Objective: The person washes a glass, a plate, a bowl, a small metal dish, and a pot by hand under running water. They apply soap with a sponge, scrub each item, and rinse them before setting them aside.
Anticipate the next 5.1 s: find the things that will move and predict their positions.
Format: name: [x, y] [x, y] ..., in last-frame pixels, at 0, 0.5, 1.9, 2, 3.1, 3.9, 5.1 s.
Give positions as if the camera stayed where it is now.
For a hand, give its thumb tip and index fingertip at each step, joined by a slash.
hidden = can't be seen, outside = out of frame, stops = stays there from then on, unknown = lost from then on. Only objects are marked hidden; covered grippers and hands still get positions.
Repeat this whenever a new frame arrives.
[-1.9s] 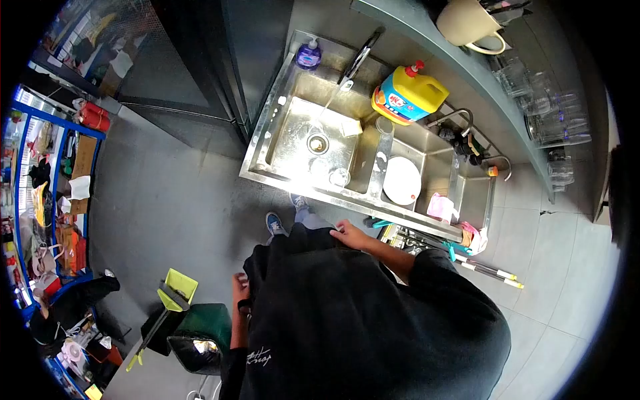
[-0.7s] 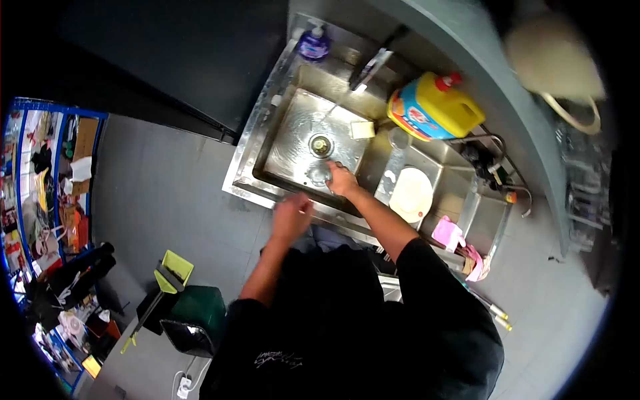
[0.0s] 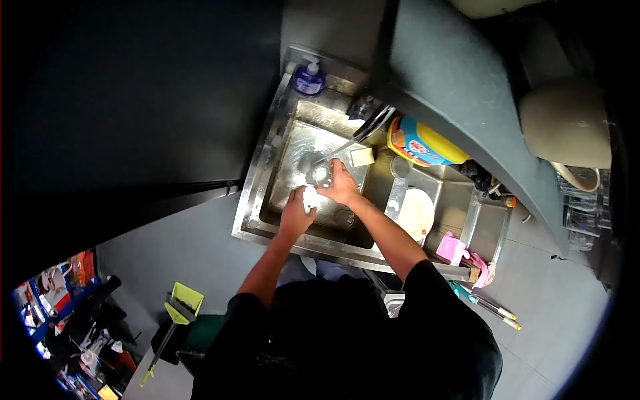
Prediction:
clear drinking glass: [320, 175] [327, 157] [326, 158] [324, 158] [318, 159] [359, 187] [409, 123]
left hand: [314, 209]/[305, 187] [332, 173]/[316, 147] [312, 151]/[320, 153] [305, 156]/[310, 156] [315, 154]/[314, 152] [366, 208]/[351, 177] [439, 146]/[427, 116]
right hand: [319, 188]/[332, 163] [337, 172]/[352, 154] [322, 172]/[322, 174] [314, 166]/[311, 169] [324, 162]/[318, 164] [393, 175]/[401, 159] [453, 136]/[453, 127]

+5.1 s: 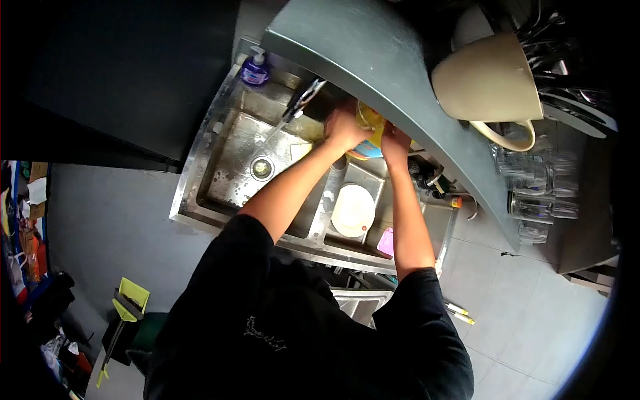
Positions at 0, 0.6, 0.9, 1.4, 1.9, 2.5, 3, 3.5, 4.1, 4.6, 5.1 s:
clear drinking glass: [343, 112] [269, 140] [252, 141] [265, 143] [263, 138] [264, 143] stops
left hand: [369, 131]/[360, 103] [267, 154]/[256, 128] [235, 140]/[252, 133] [250, 133]/[263, 136] [249, 132]/[260, 141] [249, 140]/[263, 143] [248, 133]/[264, 139] [249, 134]/[262, 140] [247, 133]/[254, 135] [250, 131]/[258, 140] [254, 132]/[252, 132]
right hand: [386, 124]/[387, 117] [264, 156]/[264, 151] [258, 157]/[255, 155] [256, 156]/[258, 156] [255, 146]/[249, 149] [255, 162]/[253, 156] [254, 159]/[253, 158] [255, 156]/[254, 158] [253, 142]/[247, 144] [255, 150]/[255, 151] [259, 144]/[254, 143]

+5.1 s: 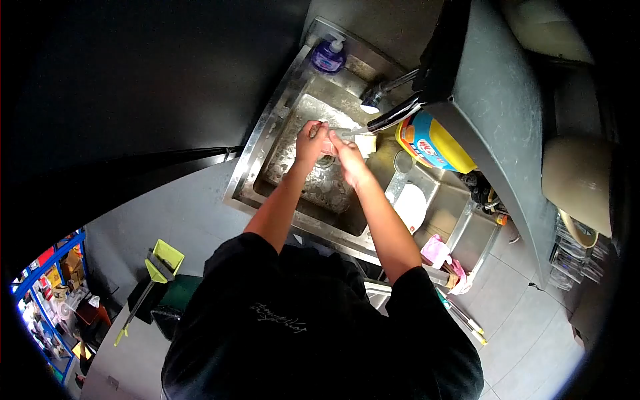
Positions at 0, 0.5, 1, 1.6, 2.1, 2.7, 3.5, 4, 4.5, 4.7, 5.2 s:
clear drinking glass: [332, 138] [335, 135] [331, 135] [338, 144] [327, 143] [326, 131] [358, 180] [416, 187] [403, 179] [402, 179] [395, 189]
clear drinking glass: [338, 200] [338, 200] [338, 200] [338, 200] [338, 200] [338, 200] [339, 200] [340, 199] [337, 197] [334, 203] [331, 183]
left hand: [325, 125]/[322, 124] [322, 124]/[329, 131] [316, 124]/[324, 130] [333, 161]/[333, 136] [333, 151]/[325, 133] [315, 121]/[313, 117] [356, 185]/[350, 179] [339, 215]/[341, 194] [340, 209]/[341, 187] [343, 206]/[335, 182] [341, 191]/[318, 169]
right hand: [330, 140]/[325, 138] [324, 147]/[317, 144] [325, 146]/[323, 145] [345, 146]/[348, 141] [330, 146]/[328, 148] [325, 143]/[325, 152] [367, 199]/[364, 194] [420, 201]/[420, 201] [405, 181]/[404, 178] [399, 174]/[396, 173] [398, 174]/[393, 174]

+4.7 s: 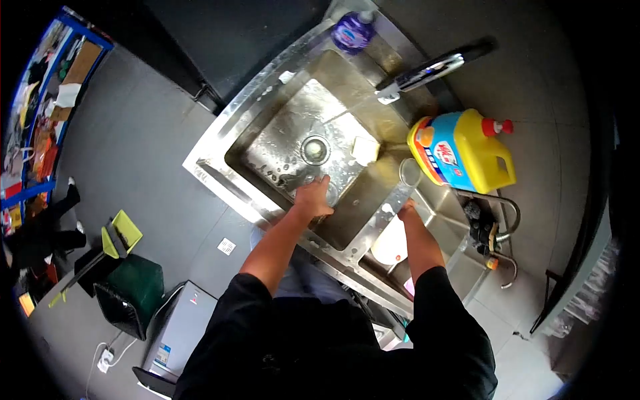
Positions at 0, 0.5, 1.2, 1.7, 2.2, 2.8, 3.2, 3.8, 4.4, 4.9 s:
clear drinking glass: [397, 200] [388, 210] [402, 194] stops
clear drinking glass: [319, 205] [322, 174] [355, 131] [380, 112] [361, 118] [354, 119] [350, 111] [335, 121] [404, 157] [435, 147]
left hand: [329, 211]/[325, 179] [332, 186]/[310, 153] [367, 152]/[348, 110] [382, 140]/[378, 87] [345, 92]/[359, 106] [346, 92]/[360, 106] [336, 99]/[344, 114] [340, 125]/[351, 112] [413, 173]/[398, 149] [494, 165]/[496, 123]
right hand: [395, 194]/[392, 193] [395, 193]/[389, 192] [437, 213]/[433, 209] [398, 151]/[396, 121] [356, 139]/[365, 131] [344, 131]/[338, 130] [339, 123]/[336, 121] [345, 117]/[327, 125] [500, 159]/[507, 152] [507, 150]/[514, 140]

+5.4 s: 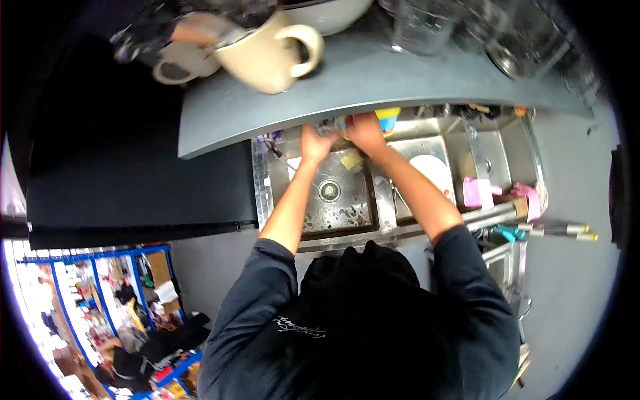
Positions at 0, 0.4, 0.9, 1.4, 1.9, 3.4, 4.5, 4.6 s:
clear drinking glass: [329, 126] [299, 172] [300, 183] [299, 184] [303, 189] [293, 220] stops
yellow and green sponge: [351, 160] [351, 160] [351, 160] [355, 154] [347, 168] [301, 170] stops
left hand: [339, 133]/[316, 117] [305, 183]/[286, 164] [285, 186]/[297, 183] [285, 187]/[296, 183] [290, 190]/[300, 188] [280, 220]/[291, 216] stops
right hand: [348, 124]/[345, 114] [309, 183]/[301, 181] [311, 184]/[306, 179] [354, 169]/[353, 157] [347, 169]/[347, 167] [291, 171]/[299, 172] stops

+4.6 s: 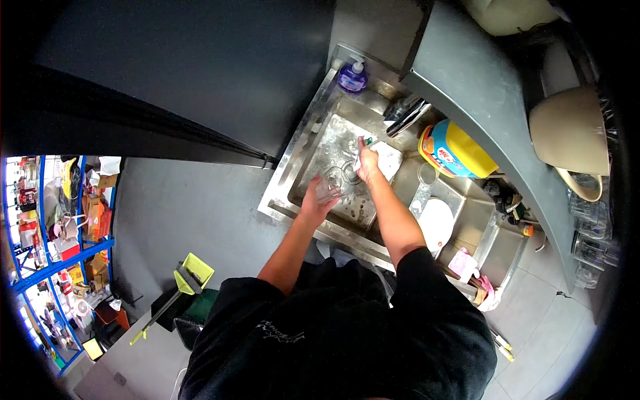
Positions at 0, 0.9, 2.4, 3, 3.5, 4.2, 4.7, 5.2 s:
clear drinking glass: [329, 188] [356, 167] [354, 148] [356, 149] [358, 143] [351, 150] [361, 148] [361, 168]
yellow and green sponge: [367, 143] [358, 164] [360, 147] [357, 153] [361, 155] [361, 163] [371, 159] [373, 180]
left hand: [318, 178]/[328, 180] [352, 146]/[358, 153] [351, 132]/[355, 134] [350, 135]/[352, 143] [352, 132]/[353, 132] [353, 139]/[350, 139] [369, 152]/[362, 136] [359, 175]/[355, 157]
right hand: [360, 137]/[357, 143] [365, 175]/[361, 160] [354, 152]/[351, 145] [352, 160]/[349, 148] [356, 144]/[352, 141] [354, 153]/[351, 147] [376, 146]/[368, 147] [366, 172]/[361, 171]

